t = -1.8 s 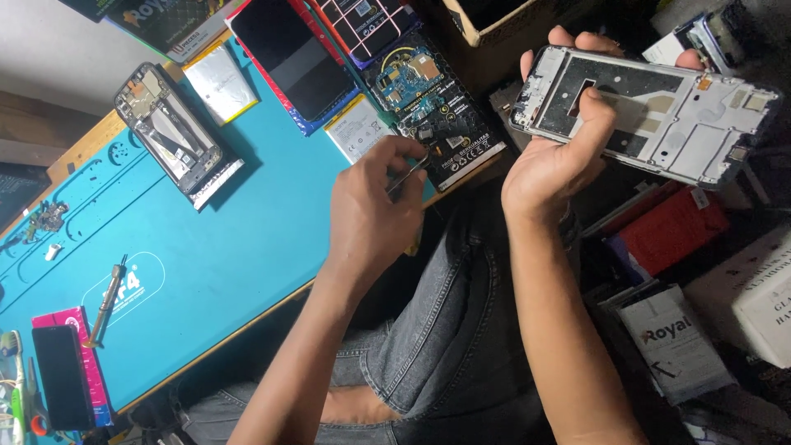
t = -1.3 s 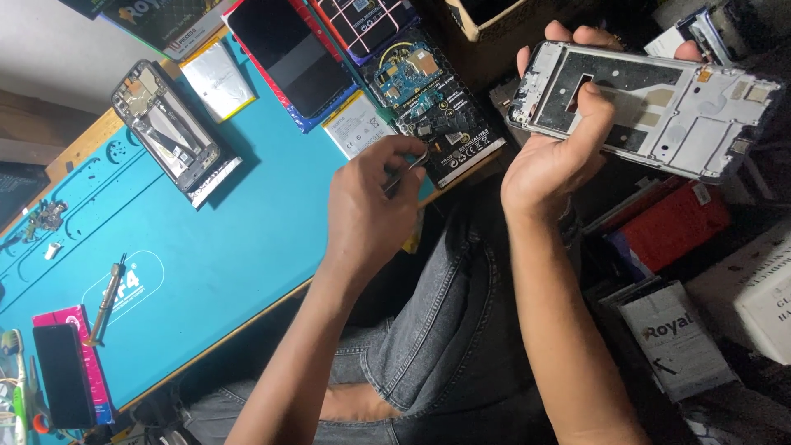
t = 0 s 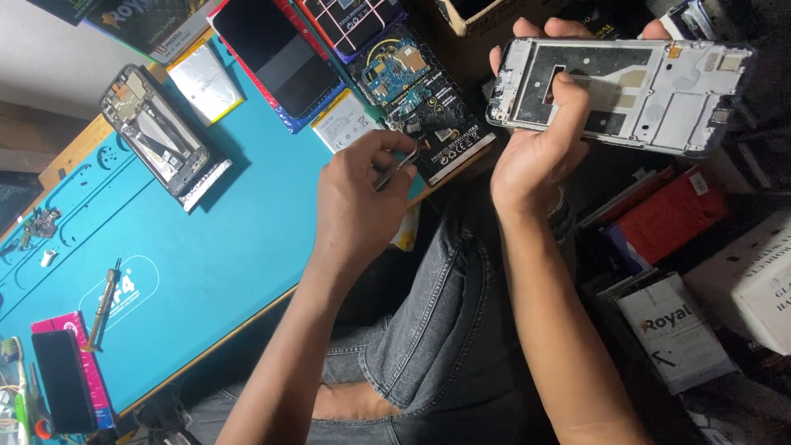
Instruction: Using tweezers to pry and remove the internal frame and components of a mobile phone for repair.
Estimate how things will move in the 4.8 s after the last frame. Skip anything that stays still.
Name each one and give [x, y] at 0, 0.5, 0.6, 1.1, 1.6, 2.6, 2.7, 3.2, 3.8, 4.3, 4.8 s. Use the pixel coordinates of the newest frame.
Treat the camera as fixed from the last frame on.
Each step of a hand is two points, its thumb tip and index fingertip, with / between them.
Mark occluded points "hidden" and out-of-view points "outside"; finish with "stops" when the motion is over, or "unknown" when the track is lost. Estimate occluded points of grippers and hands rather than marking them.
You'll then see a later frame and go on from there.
silver and black phone midframe: [620, 96] [622, 95] [621, 95] [621, 94] [245, 212] [139, 281] [147, 284] [138, 281] [135, 275] [173, 266] [188, 261]
curved metal tweezers: [394, 172] [393, 169] [393, 170] [337, 193] [150, 309] [85, 358] [84, 359] [101, 377] [149, 390] [141, 387] [125, 372]
left hand: [409, 170]/[413, 152] [404, 168]/[415, 149] [403, 169]/[415, 146] [352, 190]/[352, 186] [151, 305]/[169, 281] [78, 354]/[99, 336] [79, 352]/[97, 337] [98, 368]/[109, 360] [148, 387]/[159, 386] [140, 388]/[149, 391] [121, 376]/[137, 372]
right hand: [564, 78]/[554, 39] [565, 77]/[554, 41] [564, 80]/[554, 41] [569, 82]/[645, 32] [285, 197]/[208, 180] [122, 248]/[114, 261] [134, 247]/[127, 265] [121, 299]/[110, 217] [143, 310]/[110, 221] [157, 268]/[149, 214] [182, 238]/[171, 235]

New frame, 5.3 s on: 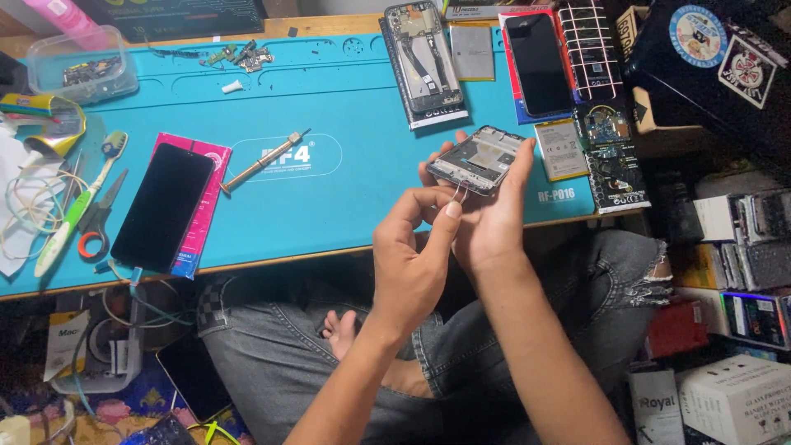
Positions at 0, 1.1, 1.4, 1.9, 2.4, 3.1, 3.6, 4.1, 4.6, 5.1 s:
silver and black phone midframe: [480, 159] [493, 162] [493, 161] [476, 163] [473, 169] [464, 173] [465, 171] [494, 168] outside outside
curved metal tweezers: [451, 206] [455, 211] [454, 209] [450, 209] [444, 208] [435, 208] [429, 203] [416, 198] [519, 188] [619, 196]
left hand: [453, 204]/[456, 210] [457, 210]/[461, 213] [455, 208]/[456, 206] [453, 209]/[456, 212] [446, 206]/[449, 199] [435, 204]/[440, 198] [430, 198]/[433, 190] [421, 196]/[425, 192] [521, 190]/[525, 191] [641, 189]/[638, 194]
right hand: [533, 131]/[460, 134] [549, 141]/[478, 127] [549, 141]/[478, 128] [530, 141]/[456, 136] [529, 146]/[459, 145] [523, 152]/[451, 153] [525, 152]/[452, 150] [559, 144]/[481, 140] outside outside

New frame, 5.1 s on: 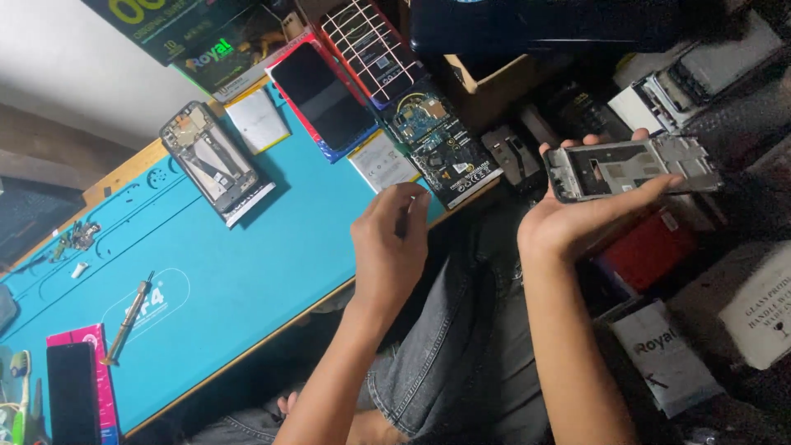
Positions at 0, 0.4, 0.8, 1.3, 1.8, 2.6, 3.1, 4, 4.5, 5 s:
silver and black phone midframe: [632, 168] [633, 161] [630, 161] [627, 159] [625, 157] [515, 125] [502, 124] [405, 177] [211, 281] [211, 291]
curved metal tweezers: [405, 215] [437, 200] [437, 200] [437, 199] [436, 200] [434, 201] [433, 200] [255, 276] [143, 329] [136, 336]
left hand: [422, 197]/[427, 201] [446, 200]/[446, 192] [447, 198]/[452, 184] [450, 197]/[449, 179] [451, 197]/[446, 183] [444, 195]/[444, 195] [444, 196]/[444, 197] [262, 269]/[269, 262] [147, 318]/[149, 307] [134, 328]/[146, 312]
right hand: [675, 188]/[641, 131] [675, 177]/[635, 126] [674, 175]/[631, 126] [674, 174]/[629, 122] [672, 168]/[626, 121] [467, 176]/[534, 97] [458, 181]/[516, 101] [446, 156]/[351, 148] [208, 244]/[185, 274] [209, 259]/[194, 281]

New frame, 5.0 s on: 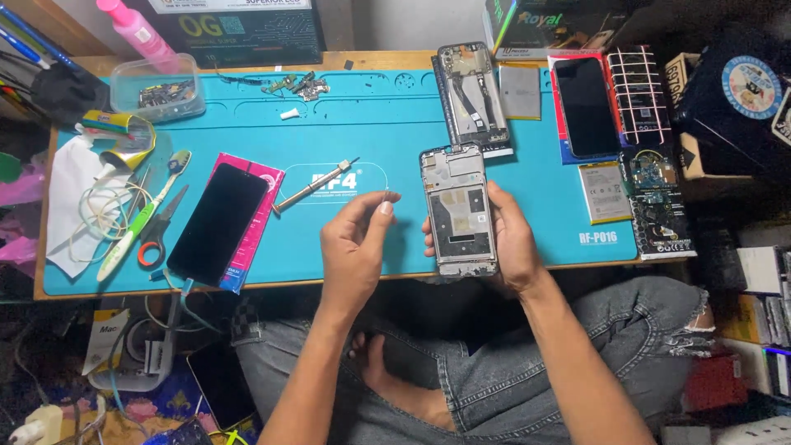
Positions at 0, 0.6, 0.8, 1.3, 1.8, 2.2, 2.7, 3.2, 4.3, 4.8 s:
silver and black phone midframe: [459, 211] [452, 224] [451, 247] [487, 202] [486, 210] [483, 211] [483, 211] [481, 216] stops
curved metal tweezers: [381, 210] [378, 210] [377, 212] [385, 214] [393, 214] stops
left hand: [389, 203]/[399, 195] [386, 205]/[391, 198] [404, 207]/[403, 199] [421, 204]/[415, 197] [404, 207]/[406, 208] [407, 209]/[407, 214] [408, 207]/[410, 214] [409, 213]/[410, 218] [407, 217]/[409, 220] [404, 211]/[409, 213]
right hand: [488, 185]/[441, 193] [469, 189]/[425, 206] [446, 209]/[415, 235] [442, 199]/[454, 156] [439, 203]/[448, 173] [440, 204]/[448, 176] [436, 205]/[446, 178] [436, 207]/[443, 183] stops

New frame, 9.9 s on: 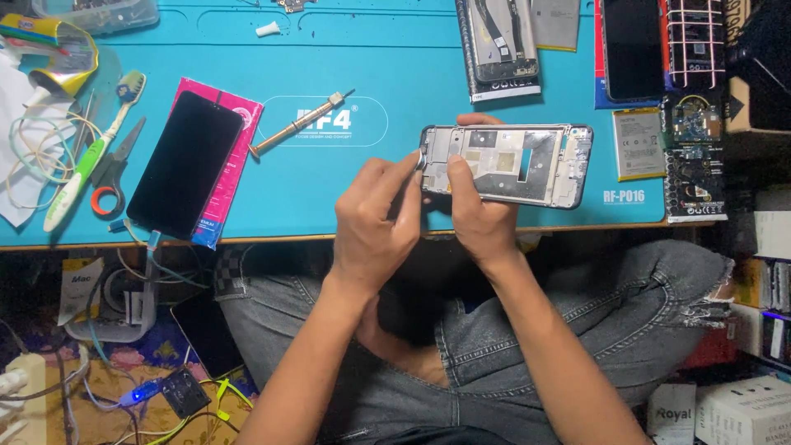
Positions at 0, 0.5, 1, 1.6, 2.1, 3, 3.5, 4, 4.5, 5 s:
silver and black phone midframe: [504, 166] [504, 160] [508, 163] [508, 164] [507, 166] [508, 167] [500, 177] [497, 177] stops
curved metal tweezers: [410, 174] [409, 174] [406, 172] [408, 173] [411, 175] [393, 177] [388, 174] [389, 172] [384, 165] [383, 163]
left hand: [417, 172]/[423, 155] [411, 171]/[418, 154] [415, 167]/[420, 169] [415, 169]/[419, 169] [416, 170]/[422, 153] [416, 168]/[417, 152] [414, 160]/[413, 158] [398, 160]/[411, 160] [396, 162]/[408, 164] [393, 163]/[404, 164]

